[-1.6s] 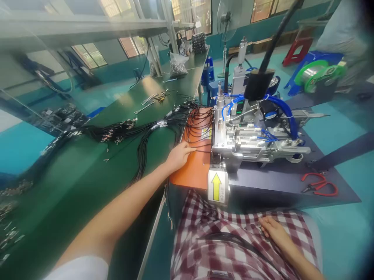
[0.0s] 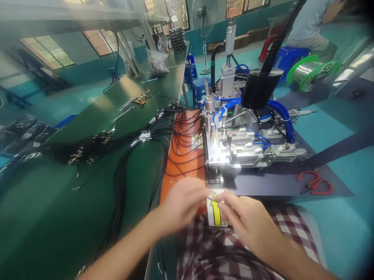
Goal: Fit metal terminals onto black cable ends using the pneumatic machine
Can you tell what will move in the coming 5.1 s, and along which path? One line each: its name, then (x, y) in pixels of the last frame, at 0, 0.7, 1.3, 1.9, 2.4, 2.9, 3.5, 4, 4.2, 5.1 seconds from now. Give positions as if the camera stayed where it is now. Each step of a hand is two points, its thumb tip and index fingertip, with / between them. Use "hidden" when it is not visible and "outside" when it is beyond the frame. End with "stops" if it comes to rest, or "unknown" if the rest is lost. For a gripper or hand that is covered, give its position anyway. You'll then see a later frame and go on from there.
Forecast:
single black cable: (186, 178) (195, 175) (193, 177) (192, 180) (194, 172) (194, 168) (194, 172) stops
tied bundle of black cables: (126, 154) (128, 157) (113, 175) (167, 145) stops
left hand: (195, 192)/(204, 185) (172, 143)/(168, 140) (140, 188)/(130, 181) (156, 200)/(156, 201) (236, 197)/(240, 196) (229, 190)/(230, 191) (227, 192)/(226, 194) (224, 192)/(225, 196) (224, 193)/(225, 195) (225, 185)/(221, 194)
right hand: (222, 203)/(218, 209) (244, 210)/(237, 220) unknown

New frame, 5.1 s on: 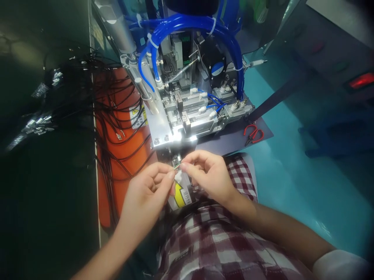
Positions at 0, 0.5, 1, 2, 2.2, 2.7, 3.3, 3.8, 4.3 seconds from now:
left hand: (179, 172)/(176, 183) (172, 169)/(174, 181) (173, 168)/(169, 184) (181, 179)/(180, 179) (178, 173)/(177, 180) (178, 173)/(175, 183) (182, 177)/(177, 186) (178, 175)/(175, 183) (178, 172)/(174, 179)
right hand: (178, 167)/(183, 168) (177, 159)/(179, 167) (162, 163)/(179, 166) (176, 182)/(188, 182) (175, 180)/(187, 183) (175, 176)/(184, 176) (176, 175)/(186, 176) (173, 180)/(184, 177) (171, 180)/(182, 177)

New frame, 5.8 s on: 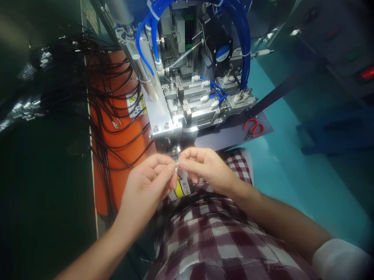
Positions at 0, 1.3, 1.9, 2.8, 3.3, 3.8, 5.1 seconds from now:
single black cable: (126, 163) (126, 163) (124, 161) (129, 162) (128, 154) stops
left hand: (176, 163)/(173, 175) (174, 163)/(171, 175) (174, 161)/(171, 173) (173, 160)/(177, 158) (165, 157)/(174, 151) stops
right hand: (174, 162)/(182, 167) (176, 165)/(181, 169) (177, 166)/(180, 170) (184, 148)/(188, 154) (178, 146)/(183, 153) stops

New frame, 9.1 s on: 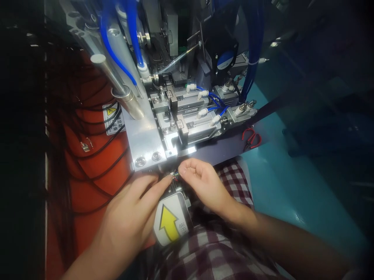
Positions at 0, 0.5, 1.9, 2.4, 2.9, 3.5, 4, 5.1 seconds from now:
right hand: (176, 170)/(181, 176) (179, 173)/(181, 179) (180, 173)/(183, 179) (174, 171)/(181, 178) (174, 180)/(179, 187) (181, 176)/(182, 180) (176, 172)/(177, 174) (177, 168)/(180, 177)

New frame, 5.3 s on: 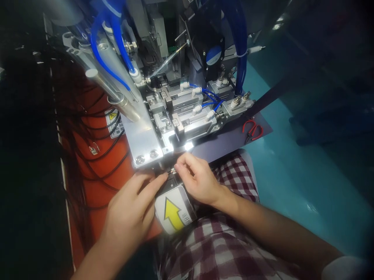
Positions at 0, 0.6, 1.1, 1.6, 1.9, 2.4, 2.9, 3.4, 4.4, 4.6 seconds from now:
single black cable: (109, 187) (109, 184) (110, 183) (110, 183) (106, 184) (101, 194) (98, 201) (111, 189) (115, 201) (115, 201)
left hand: (150, 189)/(165, 177) (149, 190)/(163, 176) (149, 190)/(164, 176) (149, 189)/(163, 176) (149, 187)/(164, 175) (147, 188)/(158, 177) (83, 212)/(107, 200) (99, 194)/(117, 183) (93, 212)/(118, 199) (98, 216)/(121, 196)

